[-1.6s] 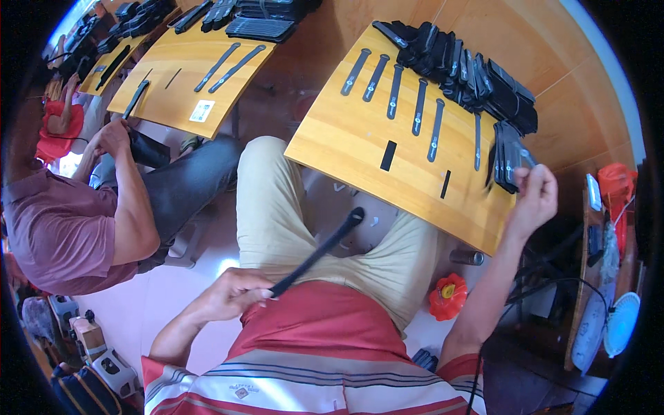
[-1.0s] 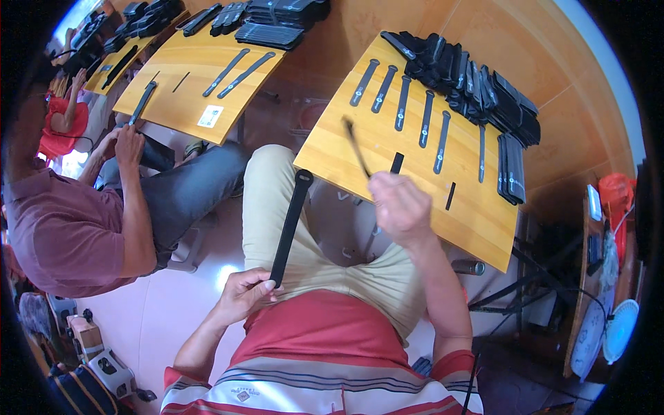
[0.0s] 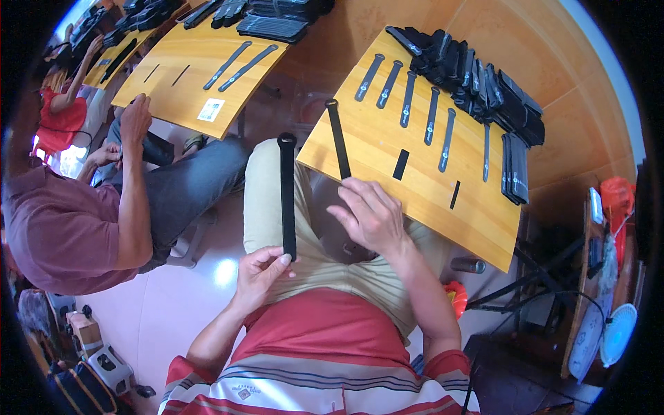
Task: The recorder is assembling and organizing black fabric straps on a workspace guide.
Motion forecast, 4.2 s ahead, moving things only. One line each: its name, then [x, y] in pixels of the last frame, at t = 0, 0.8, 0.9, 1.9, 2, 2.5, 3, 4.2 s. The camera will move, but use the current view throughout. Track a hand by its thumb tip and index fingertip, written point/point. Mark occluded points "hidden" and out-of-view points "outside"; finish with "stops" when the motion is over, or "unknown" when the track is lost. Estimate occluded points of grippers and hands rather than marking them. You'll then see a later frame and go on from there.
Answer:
black fabric strap: [287, 197] [295, 208] [296, 210] [280, 210] [279, 211] [279, 207] [285, 201] [302, 208]
left hand: [286, 258]/[294, 254] [300, 260]/[299, 255] [300, 260]/[300, 255] [305, 261]/[305, 257] [305, 262]/[304, 257] [305, 260]/[305, 256] [304, 257]/[303, 252] [307, 265]/[307, 258]
right hand: [336, 210]/[342, 194] [311, 260]/[312, 252] [311, 261]/[312, 252] [315, 265]/[313, 257] [316, 266]/[314, 257] [318, 262]/[315, 257] [315, 261]/[314, 252] [320, 264]/[317, 258]

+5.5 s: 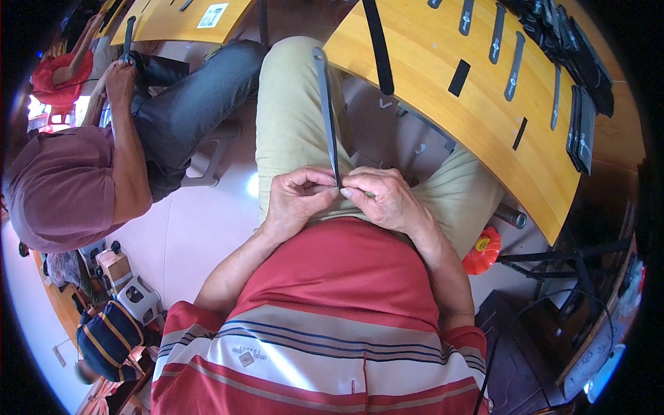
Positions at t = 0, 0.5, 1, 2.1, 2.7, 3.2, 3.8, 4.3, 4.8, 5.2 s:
right hand: [348, 190]/[344, 182] [346, 194]/[350, 192] [350, 193]/[346, 186] [350, 195]/[346, 190] stops

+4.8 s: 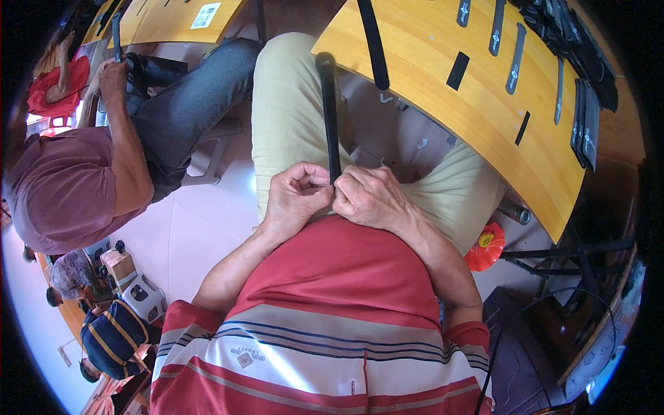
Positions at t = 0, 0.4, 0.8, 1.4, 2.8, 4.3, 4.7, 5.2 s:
black fabric strap: hidden hidden hidden hidden hidden [329, 177] [376, 264] [622, 223]
black fabric strap: [331, 118] [338, 118] [325, 122] [309, 120] [289, 132] [311, 141] [332, 172] [303, 164]
left hand: [329, 189]/[327, 176] [330, 191]/[331, 184] [328, 190]/[329, 191] [327, 183]/[331, 184] [327, 185]/[328, 188] [314, 204]/[310, 215] [299, 256]/[293, 256] [287, 233]/[273, 237]
right hand: [344, 189]/[347, 188] [340, 194]/[349, 190] [338, 192]/[348, 191] [338, 188]/[338, 176] [342, 185]/[336, 174] [340, 158]/[333, 158] [446, 201]/[430, 196] unknown

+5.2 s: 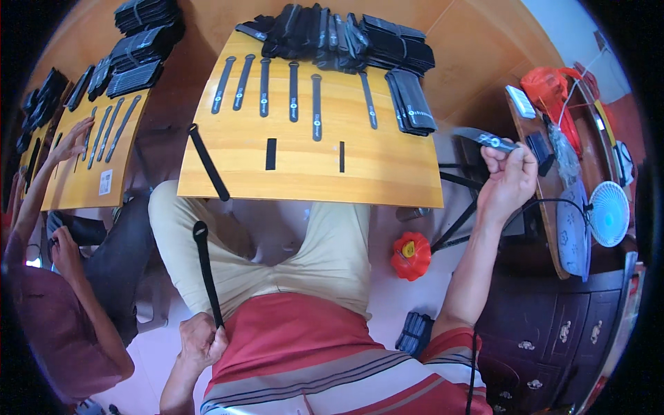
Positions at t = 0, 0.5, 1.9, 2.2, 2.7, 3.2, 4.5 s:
black fabric strap: [479, 137] [431, 184] [421, 177] stops
black fabric strap: [207, 275] [211, 261] [228, 233] [215, 240] [203, 250] [204, 246] [248, 216]
left hand: [222, 328]/[213, 335] [226, 319]/[214, 327] [255, 300]/[250, 292] [254, 300]/[251, 292] [255, 298]/[250, 292] [255, 293]/[250, 287] [260, 288]/[251, 278]
right hand: [520, 149]/[515, 143] [447, 204]/[450, 200] [261, 302]/[262, 291] [264, 298]/[260, 289] [262, 298]/[258, 291] [264, 292]/[258, 285] [267, 284]/[268, 276]

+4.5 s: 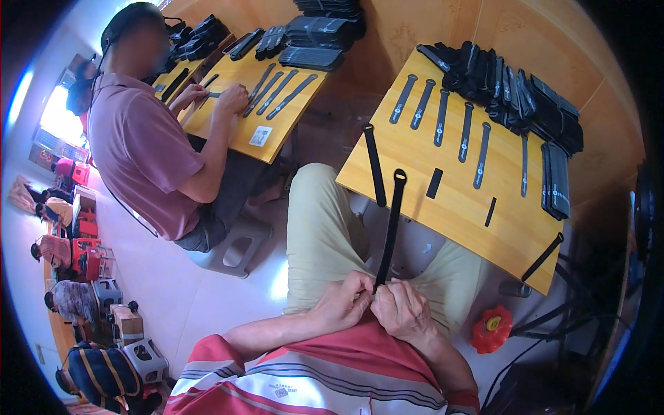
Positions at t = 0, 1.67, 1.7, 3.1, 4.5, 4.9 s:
black fabric strap: hidden hidden hidden hidden [564, 265] [576, 285]
black fabric strap: [392, 228] [384, 233] [384, 234] [369, 289] [322, 224] [328, 245]
left hand: [369, 295]/[366, 282] [369, 301]/[366, 297] [369, 301]/[366, 298] [373, 306]/[371, 302] [265, 285]/[270, 284] [281, 284]/[283, 285]
right hand: [379, 294]/[384, 288] [387, 296]/[388, 291] [388, 296]/[389, 290] [369, 312]/[377, 290] [579, 302]/[585, 298] [577, 313]/[583, 310]

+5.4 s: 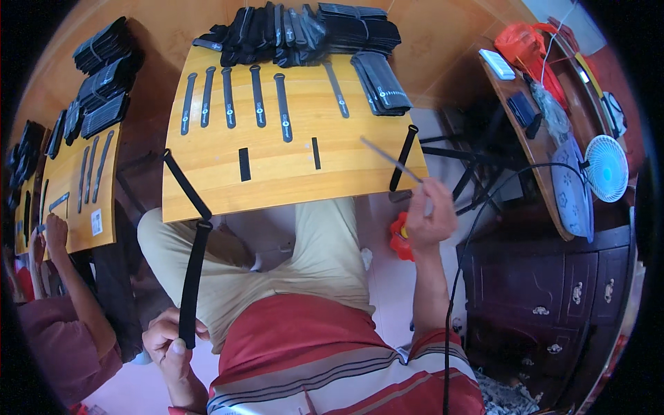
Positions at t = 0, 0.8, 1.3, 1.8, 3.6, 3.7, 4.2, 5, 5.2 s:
black fabric strap: [393, 161] [366, 157] [365, 163] stops
black fabric strap: [192, 283] [211, 275] [236, 260] [250, 265] [279, 149] [276, 147] [280, 149] stops
left hand: [177, 342]/[187, 340] [195, 329]/[205, 330] [238, 305]/[240, 306] [259, 302]/[255, 280] [235, 152]/[235, 157] [233, 149]/[235, 153] [237, 154]/[234, 159] stops
right hand: [422, 187]/[429, 181] [369, 206]/[364, 191] [325, 261]/[327, 239] [290, 293]/[279, 289] [332, 145]/[330, 148] [328, 140]/[326, 144] [329, 140]/[330, 140] stops

